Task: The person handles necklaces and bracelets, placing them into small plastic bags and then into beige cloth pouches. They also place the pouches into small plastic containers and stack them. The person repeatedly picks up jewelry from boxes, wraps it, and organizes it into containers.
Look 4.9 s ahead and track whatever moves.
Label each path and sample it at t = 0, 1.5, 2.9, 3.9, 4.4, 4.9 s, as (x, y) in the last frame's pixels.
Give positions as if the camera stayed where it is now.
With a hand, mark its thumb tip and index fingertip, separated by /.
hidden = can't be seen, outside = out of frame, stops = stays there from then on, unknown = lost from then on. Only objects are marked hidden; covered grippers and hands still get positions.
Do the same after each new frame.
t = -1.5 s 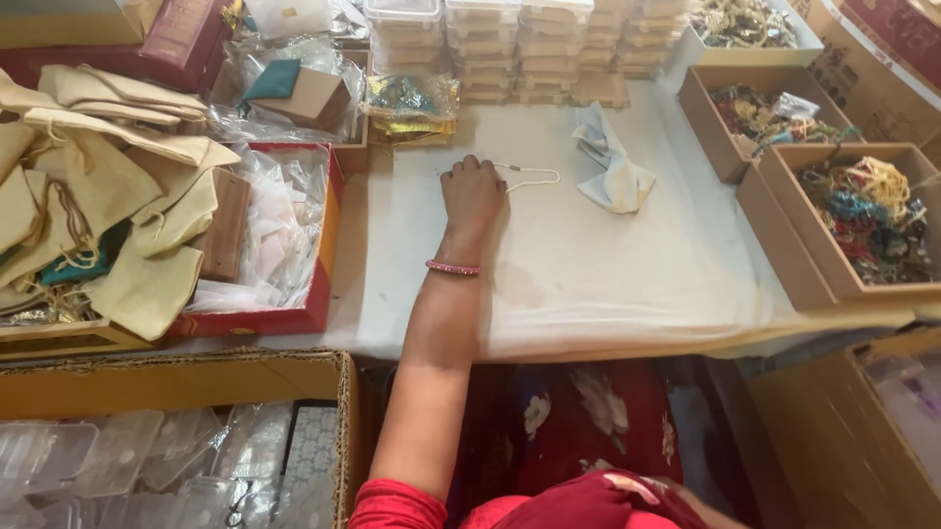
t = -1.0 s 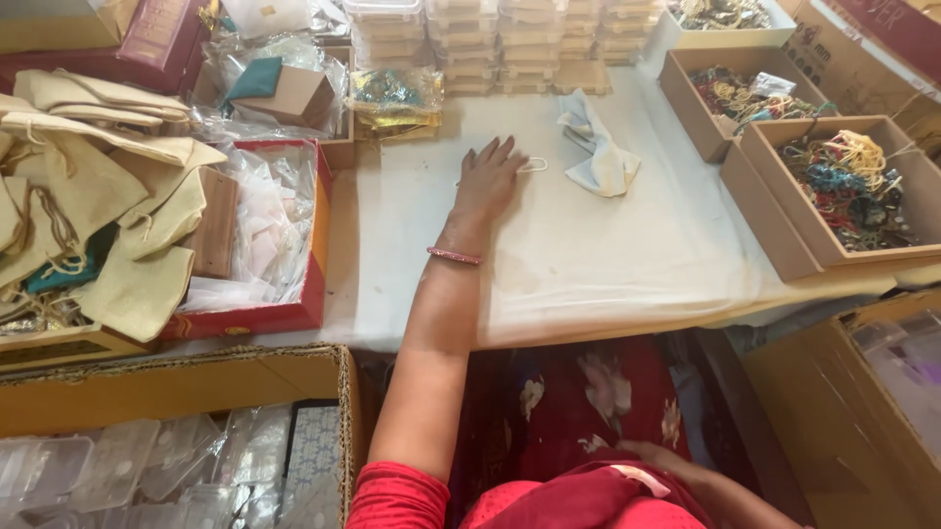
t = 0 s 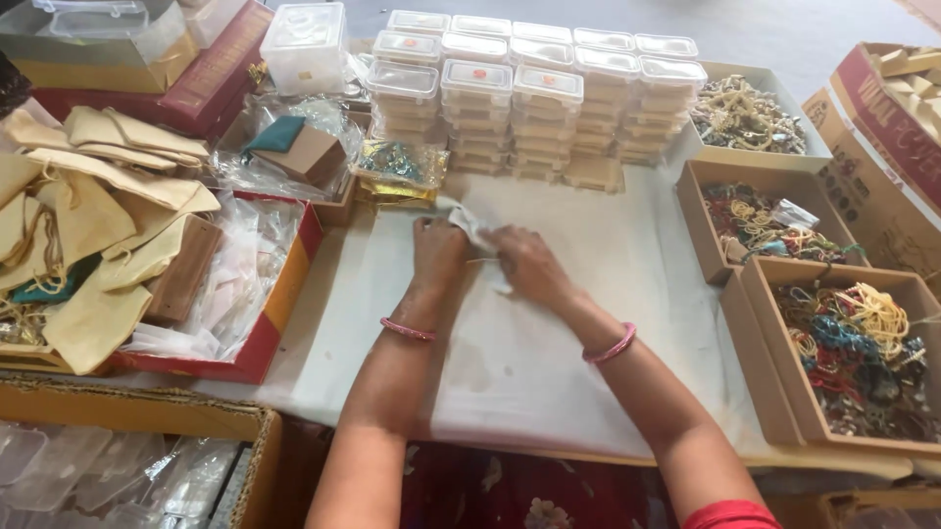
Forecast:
white bead necklace: (482, 259) (492, 244) (495, 242) (496, 241) (493, 244) (488, 244)
white wiping cloth: (473, 232) (513, 207) stops
left hand: (477, 244)/(474, 240) (462, 236)/(455, 234) stops
right hand: (511, 254)/(490, 237) (530, 251)/(524, 230) (530, 254)/(527, 232) (529, 253)/(522, 231) stops

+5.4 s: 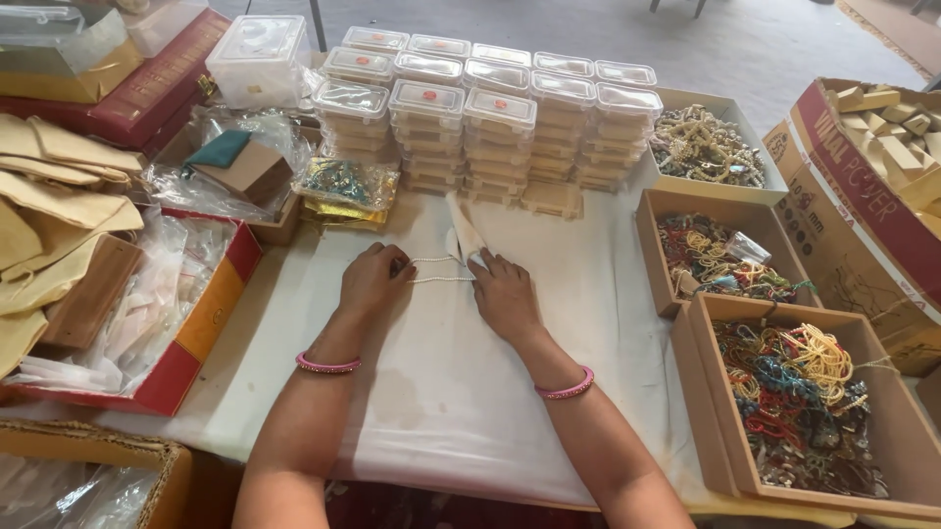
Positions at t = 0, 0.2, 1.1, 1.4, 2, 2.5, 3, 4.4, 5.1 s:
white bead necklace: (438, 270) (438, 270) (440, 270) (440, 270) (438, 269) (460, 267) hidden (444, 265) (438, 262)
white wiping cloth: (465, 234) (464, 233) (465, 234) (463, 233) (450, 236) (499, 237) (431, 223) (445, 242) (439, 220)
right hand: (476, 284)/(471, 262) (476, 285)/(470, 261) (477, 287)/(472, 263) (475, 286)/(470, 263) (470, 285)/(460, 263) (516, 281)/(509, 270) (438, 279)/(449, 241) (461, 292)/(458, 270) (449, 272)/(449, 245)

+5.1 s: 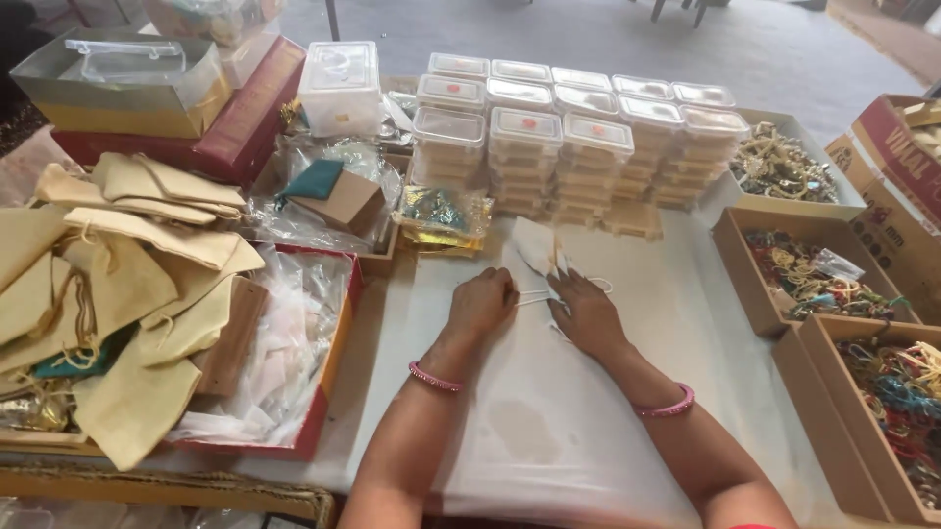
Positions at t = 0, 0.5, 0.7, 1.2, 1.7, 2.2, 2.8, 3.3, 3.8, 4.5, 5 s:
white bead necklace: (538, 294) (533, 297) (535, 298) (534, 299) (533, 301) (537, 300) (529, 299) (543, 293) (529, 296) (534, 292) (581, 284)
white wiping cloth: (540, 253) (533, 252) (536, 256) (545, 263) (545, 261) (542, 254) (540, 250) (593, 244) (546, 259) (587, 265) (549, 260)
right hand: (552, 304)/(550, 277) (546, 306)/(544, 277) (547, 306)/(544, 278) (544, 305)/(543, 278) (544, 307)/(544, 280) (547, 305)/(546, 278) (543, 302)/(542, 276) (570, 288)/(571, 273) (541, 322)/(541, 282) (566, 317)/(563, 285) (552, 319)/(548, 281)

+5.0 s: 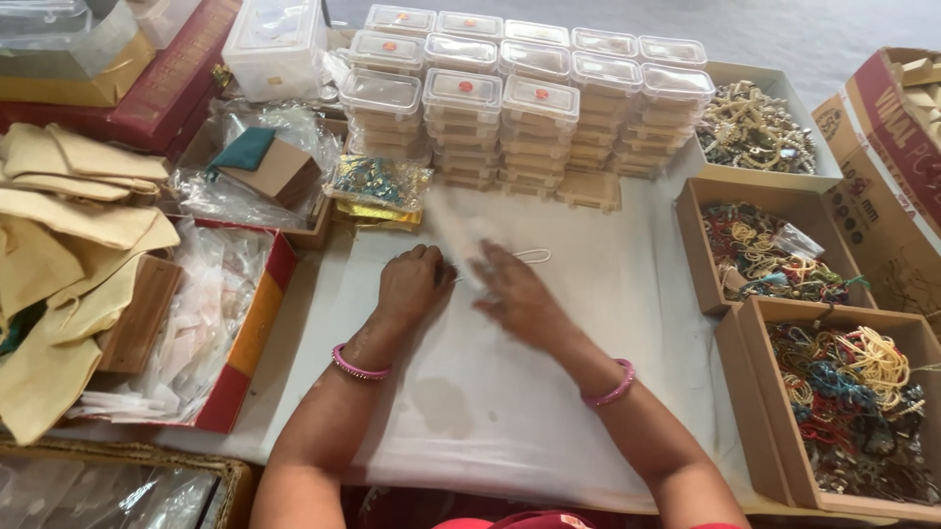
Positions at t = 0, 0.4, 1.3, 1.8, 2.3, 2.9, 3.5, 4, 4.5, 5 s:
white bead necklace: (526, 257) (489, 265) (517, 268) (517, 267) (494, 232) (500, 246) (512, 245) (518, 269) (519, 266) (526, 271)
white wiping cloth: (463, 238) (526, 231) (607, 252) stops
left hand: (450, 272)/(438, 270) (450, 270)/(439, 267) (508, 237)/(498, 248) (514, 252)/(520, 259) (494, 255)/(507, 220) (498, 264)/(508, 221) (507, 255)/(517, 243) (519, 277)/(517, 269) (519, 270)/(522, 268) (517, 278)/(509, 272)
right hand: (484, 296)/(481, 257) (521, 278)/(522, 251) (553, 248)/(546, 242) (519, 285)/(516, 279) (517, 282)/(527, 278) (515, 287)/(511, 274) (519, 282)/(521, 275) (535, 271)/(537, 265) (525, 278)/(515, 254) (529, 278)/(513, 258)

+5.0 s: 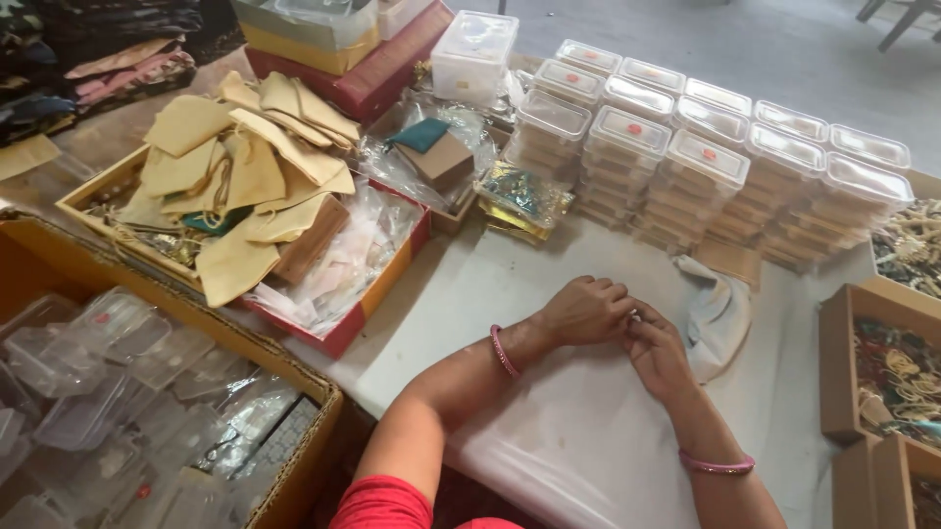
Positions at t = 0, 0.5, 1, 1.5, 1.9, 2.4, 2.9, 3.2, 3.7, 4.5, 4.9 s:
white bead necklace: (634, 316) (620, 315) (613, 323) (633, 328) (653, 338) (646, 339) (636, 339) (632, 340) (635, 341) (644, 341) (645, 349)
small clear plastic bag: hidden hidden hidden hidden (652, 316) (654, 322) (639, 327) (638, 329) (638, 328) (634, 326) (638, 334)
left hand: (624, 318)/(618, 309) (541, 231)/(547, 216) (372, 189)/(357, 189) (606, 274)/(622, 249) (636, 313)/(666, 298) (649, 352)/(666, 313) (643, 362)/(655, 303) (648, 356)/(653, 308) (648, 362)/(659, 301) (648, 358)/(637, 307) (645, 368)/(645, 313)
right hand: (633, 324)/(623, 300) (632, 315)/(622, 299) (624, 318)/(613, 305) (645, 325)/(635, 310) (664, 317)/(648, 314) (653, 323)/(648, 322) (646, 331)/(640, 327) (643, 323)/(635, 326) (641, 328)/(635, 326) (643, 325)/(646, 322) (645, 324)/(640, 326)

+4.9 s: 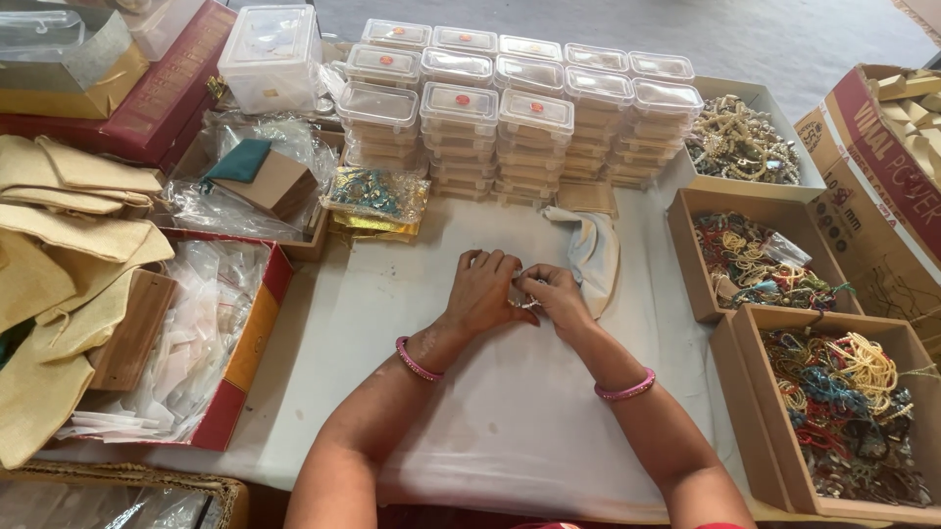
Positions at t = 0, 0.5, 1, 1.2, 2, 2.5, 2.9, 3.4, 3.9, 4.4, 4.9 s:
white bead necklace: (529, 303) (532, 272) (525, 286) (524, 291) (512, 302) (512, 295) (510, 286) (509, 281) (509, 297) (510, 286) (509, 276)
small clear plastic bag: (519, 291) (513, 281) (517, 292) (515, 296) (515, 298) (515, 299) (512, 290) (508, 285) (507, 295) (509, 289) (507, 276)
left hand: (534, 321)/(517, 270) (536, 297)/(522, 266) (546, 307)/(550, 273) (543, 313)/(549, 279) (531, 306)/(529, 278) (537, 308)/(539, 281) (537, 303)/(539, 272) (535, 293)/(533, 260) (534, 298)/(536, 254) (531, 294)/(527, 240) (530, 290)/(501, 224)
right hand: (522, 279)/(519, 282) (540, 269)/(544, 256) (530, 289)/(525, 271) (523, 295)/(519, 273) (522, 293)/(509, 287) (530, 291)/(516, 276) (515, 286)/(519, 265) (526, 281)/(526, 261) (517, 296)/(509, 285) (516, 289)/(512, 278) (505, 300)/(510, 277)

